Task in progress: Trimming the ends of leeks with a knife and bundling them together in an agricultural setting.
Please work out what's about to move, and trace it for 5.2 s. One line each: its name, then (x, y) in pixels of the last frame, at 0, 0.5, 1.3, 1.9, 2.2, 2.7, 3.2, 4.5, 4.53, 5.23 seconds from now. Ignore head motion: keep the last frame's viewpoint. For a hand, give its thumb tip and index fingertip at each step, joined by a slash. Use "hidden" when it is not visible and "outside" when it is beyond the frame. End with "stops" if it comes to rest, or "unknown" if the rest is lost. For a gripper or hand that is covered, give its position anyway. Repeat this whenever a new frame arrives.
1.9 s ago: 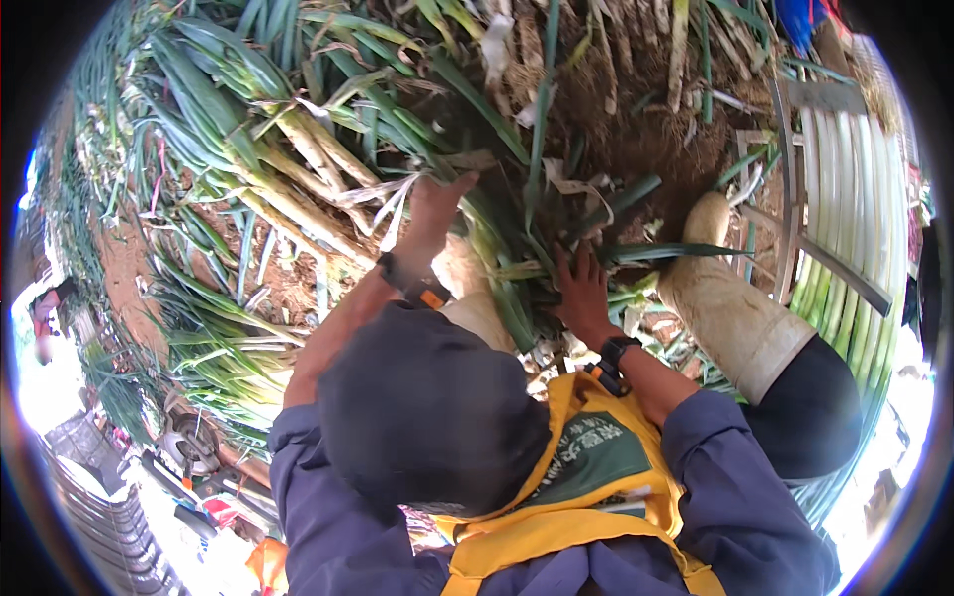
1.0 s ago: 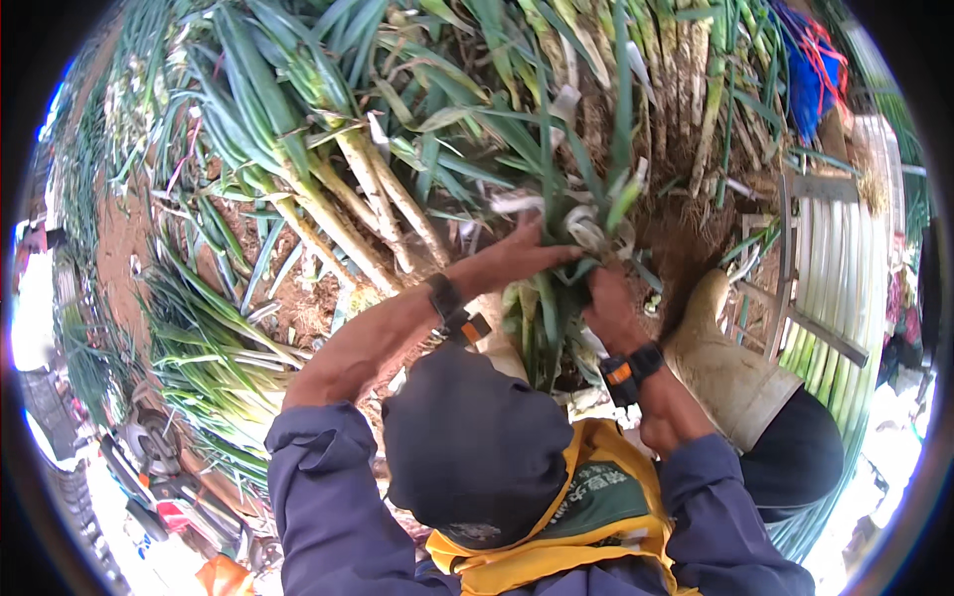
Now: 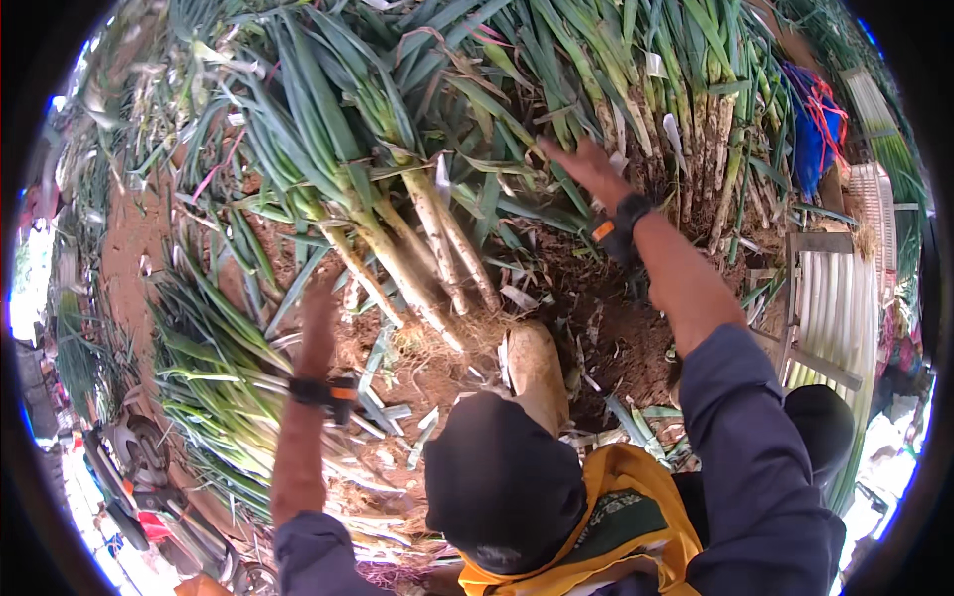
handful of green leek leaves: (499, 164) (524, 182) (599, 354) hidden hidden hidden hidden hidden hidden hidden
thick leek with roots: hidden hidden hidden (615, 106) (615, 106) (623, 104) (654, 191) (788, 320) (791, 326) (712, 192)
left hand: (326, 283)/(316, 274) (409, 286)/(384, 276) (405, 277)/(378, 264) (325, 286)/(324, 274) (218, 339)/(304, 206) (706, 267)/(696, 244) (765, 219)/(751, 197) (689, 142)/(677, 141) (695, 148)/(682, 143) (766, 87)/(762, 73)
right hand: (532, 140)/(555, 131) (486, 225)/(498, 171) (637, 402)/(625, 391) (639, 159)/(645, 134) (642, 187)/(649, 177) (628, 173)/(643, 165) (641, 303)/(640, 300) (776, 476)/(779, 446) (775, 489)/(783, 458) (701, 363)/(711, 357)

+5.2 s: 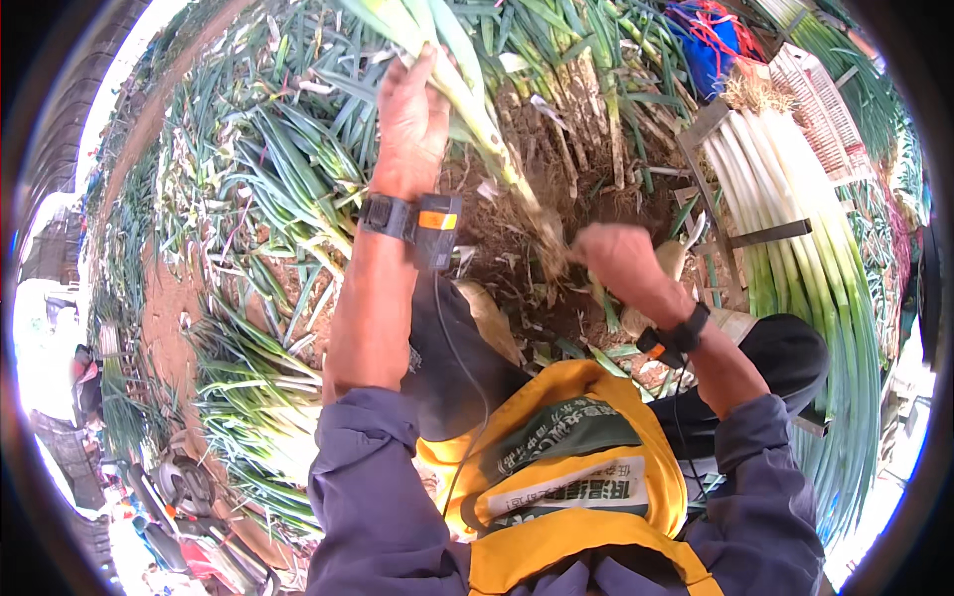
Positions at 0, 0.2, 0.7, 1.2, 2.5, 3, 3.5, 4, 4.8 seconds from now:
thick leek with roots: (474, 119) (471, 125) (495, 151) (445, 134) (434, 139) (442, 139) (451, 156) (437, 173) (425, 180)
left hand: (426, 49)/(426, 44) (423, 44)/(430, 34) (436, 33)/(454, 28) (363, 51)/(373, 44) (349, 56)/(384, 51) (359, 59)/(389, 44) (360, 43)/(396, 11) (323, 48)/(347, 53) (346, 154)/(346, 144)
right hand: (576, 253)/(587, 246) (520, 142)/(522, 126) (475, 125)/(492, 121) (584, 293)/(585, 285) (488, 197)/(489, 194) (501, 172)/(504, 184) (500, 223)/(512, 234) (597, 328)/(596, 324) (603, 255)/(593, 243)

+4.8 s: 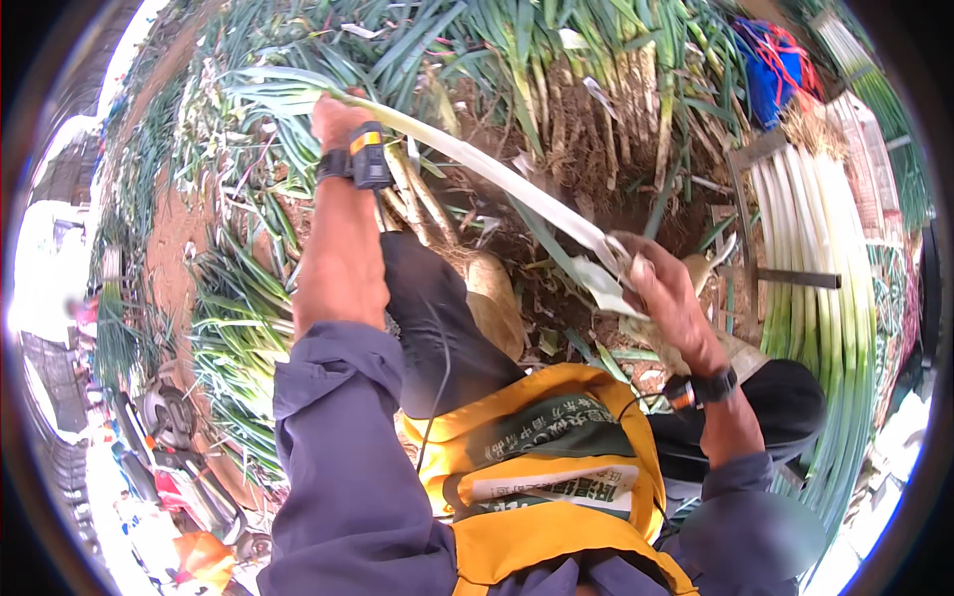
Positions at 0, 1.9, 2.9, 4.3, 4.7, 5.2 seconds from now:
thick leek with roots: (440, 145) (389, 92) (556, 58) (391, 126) (334, 128) (345, 129)
left hand: (353, 105)/(354, 95) (303, 44)/(324, 36) (503, 43)/(493, 7) (343, 31)/(327, 18) (249, 47)/(227, 40) (230, 58)/(223, 52)
right hand: (632, 266)/(617, 244) (768, 196)/(765, 176) (549, 67)/(564, 33) (664, 236)/(664, 229) (622, 275)/(618, 253) (605, 273)/(603, 268)

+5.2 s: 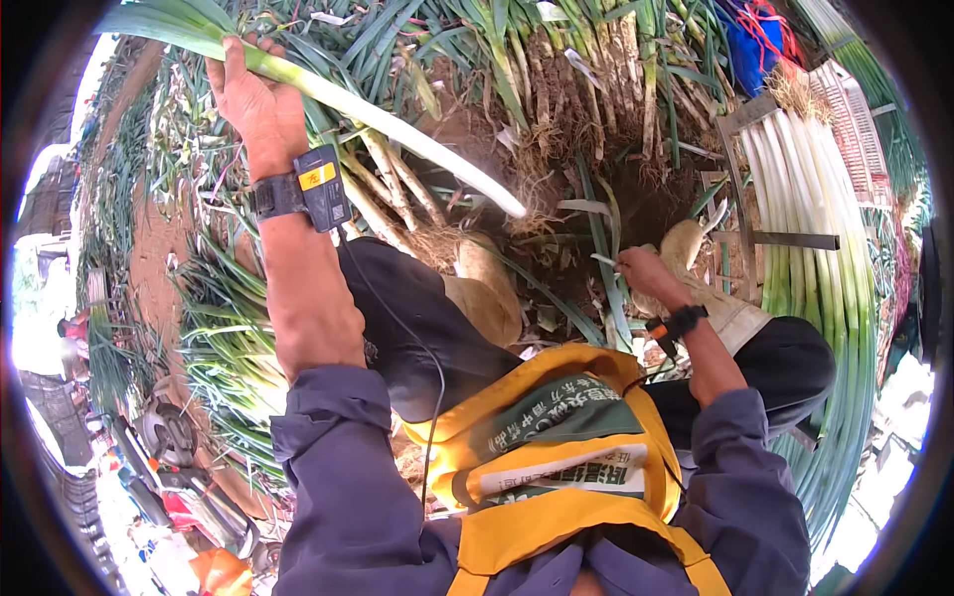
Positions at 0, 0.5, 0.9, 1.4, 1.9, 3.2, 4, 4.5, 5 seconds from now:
thick leek with roots: (350, 104) (407, 68) (460, 61) (462, 59) (479, 35) (909, 241) (874, 253) (875, 266) (873, 263)
left hand: (234, 37)/(226, 32) outside outside outside outside (781, 138)/(776, 128) (825, 169)/(823, 159) stops
right hand: (611, 247)/(609, 242) (501, 82)/(495, 67) (469, 52)/(473, 48) (600, 93)/(593, 106) (537, 174)/(534, 151) (899, 295)/(906, 283) (853, 302)/(856, 293) (861, 321)/(858, 337) (864, 317)/(860, 329)

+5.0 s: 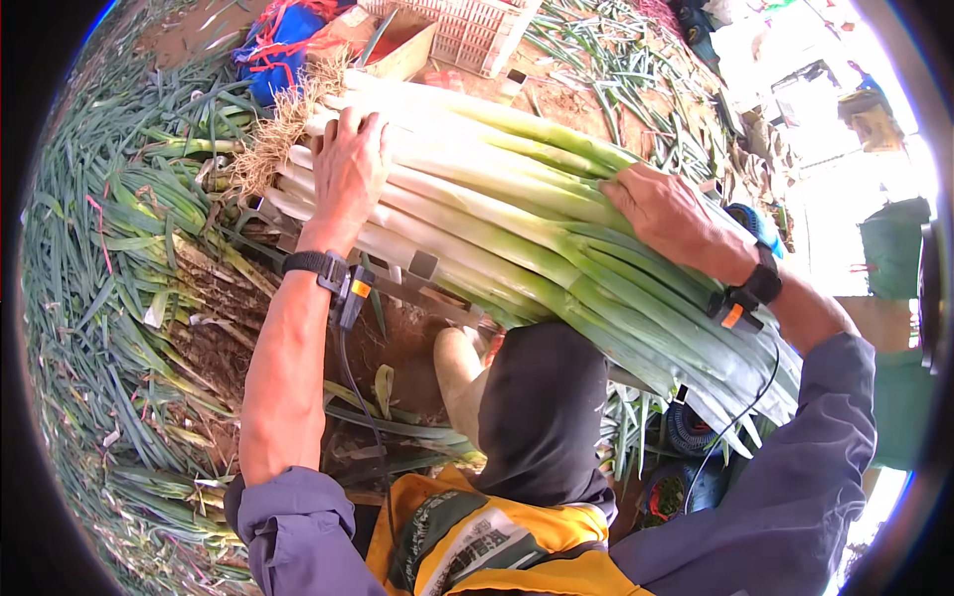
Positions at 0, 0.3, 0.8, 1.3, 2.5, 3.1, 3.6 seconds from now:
thick leek with roots: (529, 161) (519, 180) (519, 180) (519, 180) hidden hidden hidden
green-stemmed leek: hidden hidden hidden hidden (174, 374) (220, 407) (206, 523)
left hand: (384, 130)/(378, 116) (380, 136)/(375, 119) (386, 144)/(383, 116) (293, 340)/(290, 322) (146, 545)/(139, 515) (147, 539)/(139, 517) (142, 538)/(139, 524)
right hand: (614, 190)/(628, 196) (598, 271)/(623, 203) (607, 255)/(623, 202) (627, 197)/(633, 190) (232, 407)/(225, 394) (297, 450)/(300, 435) (280, 553)/(264, 539)

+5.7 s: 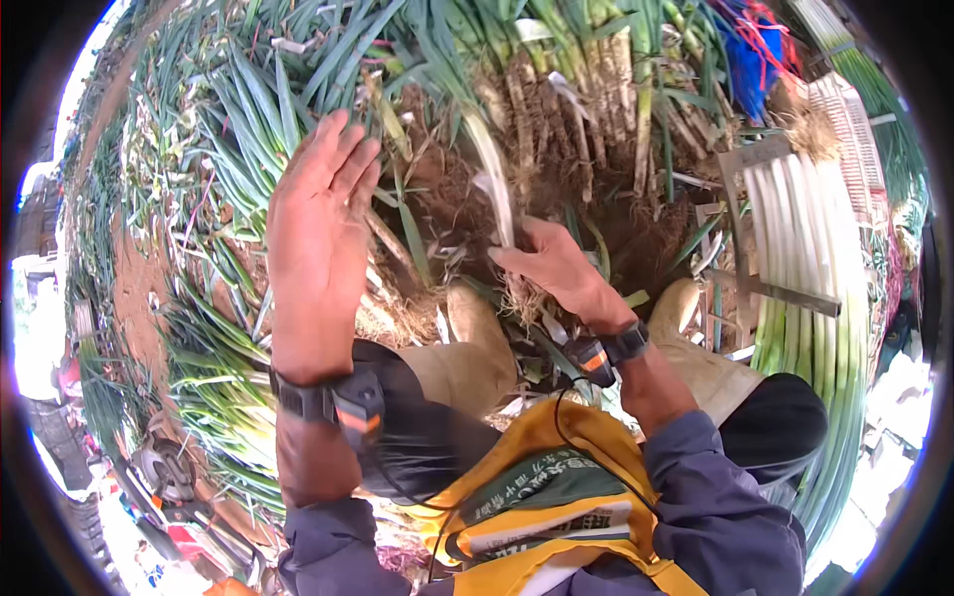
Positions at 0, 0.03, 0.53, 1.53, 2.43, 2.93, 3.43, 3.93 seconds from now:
slender curved leek: (477, 131) (480, 124) (455, 200) (384, 150) (460, 202) (443, 191) (377, 177) (409, 183)
left hand: (326, 134)/(346, 121) (328, 135)/(345, 124) (402, 87)/(430, 88) (252, 91)/(305, 54) (362, 51)/(381, 51) (337, 56)/(364, 52) (252, 72)/(264, 62) (247, 67)/(280, 43)
right hand: (499, 260)/(503, 255) (498, 252)/(503, 248) (540, 398)/(540, 356) (582, 291)/(585, 275) (437, 164)/(450, 150) (517, 127)/(519, 126) (631, 215)/(629, 214) (468, 236)/(466, 236)

